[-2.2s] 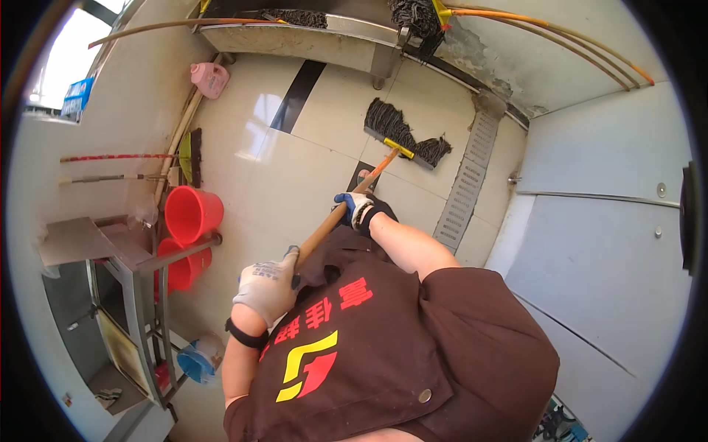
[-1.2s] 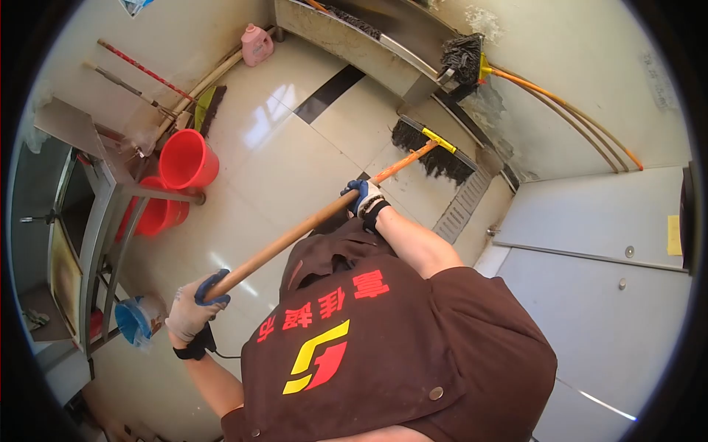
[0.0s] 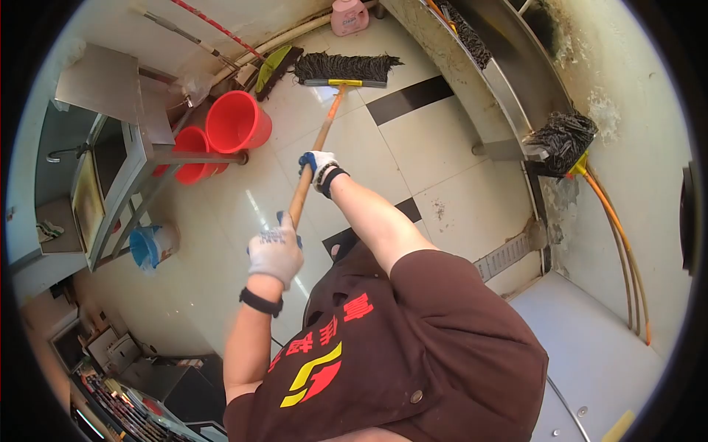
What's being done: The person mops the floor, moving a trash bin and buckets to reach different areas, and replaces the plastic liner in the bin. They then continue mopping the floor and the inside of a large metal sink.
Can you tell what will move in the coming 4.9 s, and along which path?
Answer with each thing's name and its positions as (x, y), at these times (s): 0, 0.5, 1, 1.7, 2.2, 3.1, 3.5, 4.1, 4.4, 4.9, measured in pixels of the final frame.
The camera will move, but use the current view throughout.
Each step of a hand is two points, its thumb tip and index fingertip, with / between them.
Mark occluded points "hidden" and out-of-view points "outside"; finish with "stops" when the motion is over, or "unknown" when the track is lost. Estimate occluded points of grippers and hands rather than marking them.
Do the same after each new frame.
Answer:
wooden-handled string mop: (313, 155) (338, 270) (330, 312) (388, 129) (433, 157) (341, 298) (396, 305) (479, 278) (461, 258) (435, 218)
left hand: (294, 241)/(281, 218) (273, 363)/(266, 341) (240, 389)/(236, 373) (335, 246)/(326, 213) (386, 230)/(386, 200) (245, 352)/(250, 335) (288, 347)/(303, 333) (451, 293)/(464, 282) (429, 272)/(448, 257) (367, 182)/(406, 178)
right hand: (303, 155)/(304, 157) (327, 247)/(327, 250) (322, 276)/(323, 279) (365, 129)/(365, 132) (410, 151)/(410, 155) (339, 261)/(338, 263) (398, 267)/(397, 270) (464, 255)/(461, 255) (436, 226)/(430, 227) (418, 181)/(415, 182)

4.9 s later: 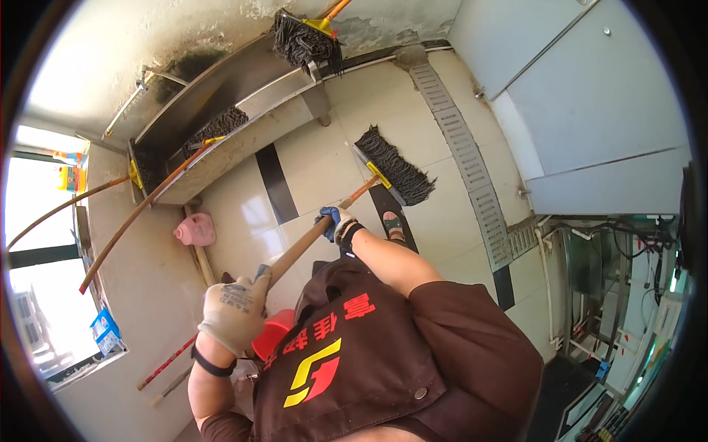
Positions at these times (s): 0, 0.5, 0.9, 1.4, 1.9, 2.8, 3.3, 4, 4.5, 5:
wooden-handled string mop: (337, 210) (369, 198) (405, 210) (364, 185) (366, 128) (258, 227) (188, 350) (215, 307) (163, 224) (159, 236)
left hand: (259, 301)/(262, 271) (256, 278)/(263, 246) (353, 218)/(368, 206) (295, 189)/(322, 171) (306, 121)/(339, 98) (129, 325)/(119, 300) (178, 426)/(167, 413) (234, 439)/(215, 431) (183, 351)/(161, 365) (358, 366)/(363, 364)
right hand: (322, 209)/(324, 211) (363, 185)/(364, 187) (404, 202)/(405, 205) (362, 177)/(363, 181) (359, 123)/(360, 127) (319, 186)/(315, 188) (206, 234)/(208, 238) (191, 212)/(191, 212) (163, 222)/(169, 233) (232, 312)/(236, 317)

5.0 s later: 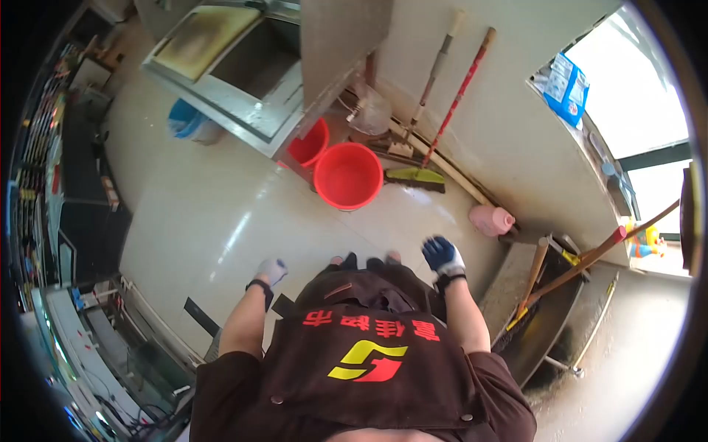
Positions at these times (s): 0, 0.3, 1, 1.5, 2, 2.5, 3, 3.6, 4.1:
trash bin with blue liner: (193, 122) (193, 122) (193, 122) (193, 122) (193, 122) (193, 122) (193, 122) (193, 122) (195, 107)
clear plastic bag: (371, 112) (371, 112) (373, 108) (384, 109) (239, 224) (193, 197) (157, 147) (191, 154) hidden
left hand: (288, 273)/(285, 271) (287, 290)/(286, 299) (308, 280)/(307, 283) (333, 198)/(321, 191) (228, 234)/(227, 228) (177, 205)/(182, 197) (158, 144)/(165, 140) (173, 128)/(177, 133) (195, 123)/(197, 127)
right hand: (435, 248)/(429, 243) (398, 162)/(390, 163) (378, 125)/(374, 123) (382, 135)/(381, 133) (229, 233)/(225, 227) (202, 185)/(198, 183) (155, 152)/(159, 144) (203, 170)/(209, 173) (171, 175)/(180, 178)

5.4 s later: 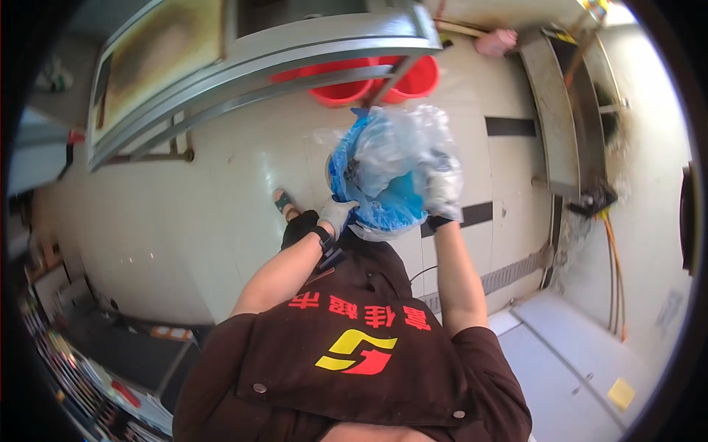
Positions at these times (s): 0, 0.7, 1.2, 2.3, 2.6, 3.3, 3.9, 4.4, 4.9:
trash bin with blue liner: (376, 177) (475, 163) (488, 132) (498, 136) (479, 136) (473, 132) (496, 149) (513, 161) (486, 159)
clear plastic bag: (429, 155) (533, 205) (540, 281) (530, 234) (512, 226) (496, 217) (539, 196) (546, 171) (533, 202)
left hand: (360, 203)/(351, 200) (452, 170)/(446, 170) (481, 142)/(480, 146) (513, 155)/(511, 156) (499, 155)/(497, 158) (497, 153)/(493, 155) (512, 163)/(508, 163) (523, 168)/(519, 166) (511, 173)/(506, 172)
right hand: (424, 164)/(432, 152) (532, 206)/(535, 202) (539, 283)/(542, 278) (531, 235)/(530, 233) (514, 228)/(513, 226) (491, 214)/(491, 215) (541, 196)/(538, 193) (544, 175)/(546, 169) (534, 201)/(532, 200)

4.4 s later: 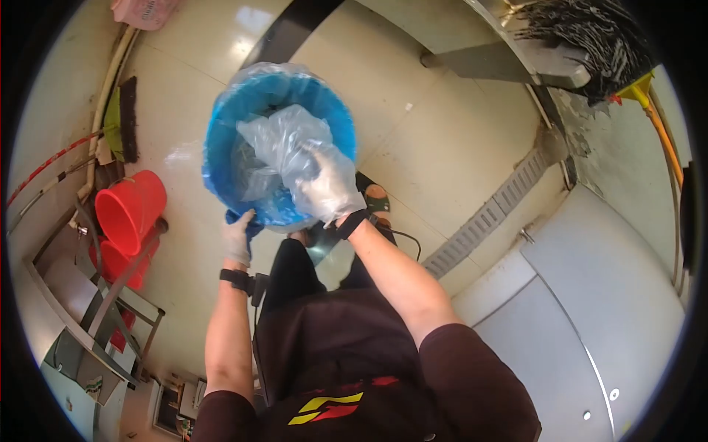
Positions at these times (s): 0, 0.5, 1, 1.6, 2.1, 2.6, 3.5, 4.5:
trash bin with blue liner: (280, 147) (256, 182) (253, 181) (242, 196) (246, 188) (247, 187) hidden (249, 188)
clear plastic bag: (304, 155) (440, 119) (393, 142) (339, 137) (382, 159) (352, 129) (427, 170) (388, 132)
left hand: (252, 212)/(248, 207) (243, 243)/(241, 241) (240, 244)/(241, 241) (236, 258)/(239, 253) (244, 250)/(248, 244) (247, 248)/(251, 242) unknown
right hand: (303, 177)/(305, 145) (437, 117)/(436, 115) (378, 137)/(383, 128) (351, 123)/(341, 116) (378, 170)/(374, 161) (353, 122)/(350, 114) (416, 167)/(425, 159) (381, 121)/(382, 114)

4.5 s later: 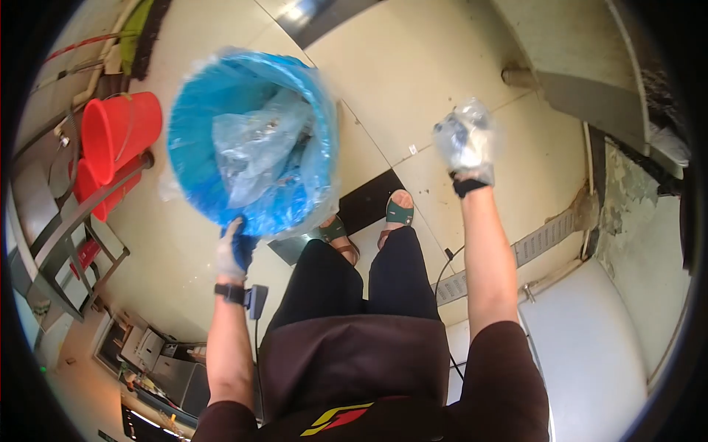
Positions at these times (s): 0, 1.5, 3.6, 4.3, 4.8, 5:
trash bin with blue liner: (256, 145) (253, 141) (246, 225) (142, 358) (129, 428) outside
clear plastic bag: (465, 135) (427, 196) (298, 356) (143, 436) outside hidden
left hand: (238, 220)/(242, 217) (253, 229)/(246, 219) (231, 309)/(216, 280) (190, 393)/(184, 361) (186, 434)/(175, 405) outside/(169, 415)
right hand: (462, 118)/(463, 110) (404, 186)/(407, 189) (266, 361)/(265, 323) outside/(122, 438) outside outside

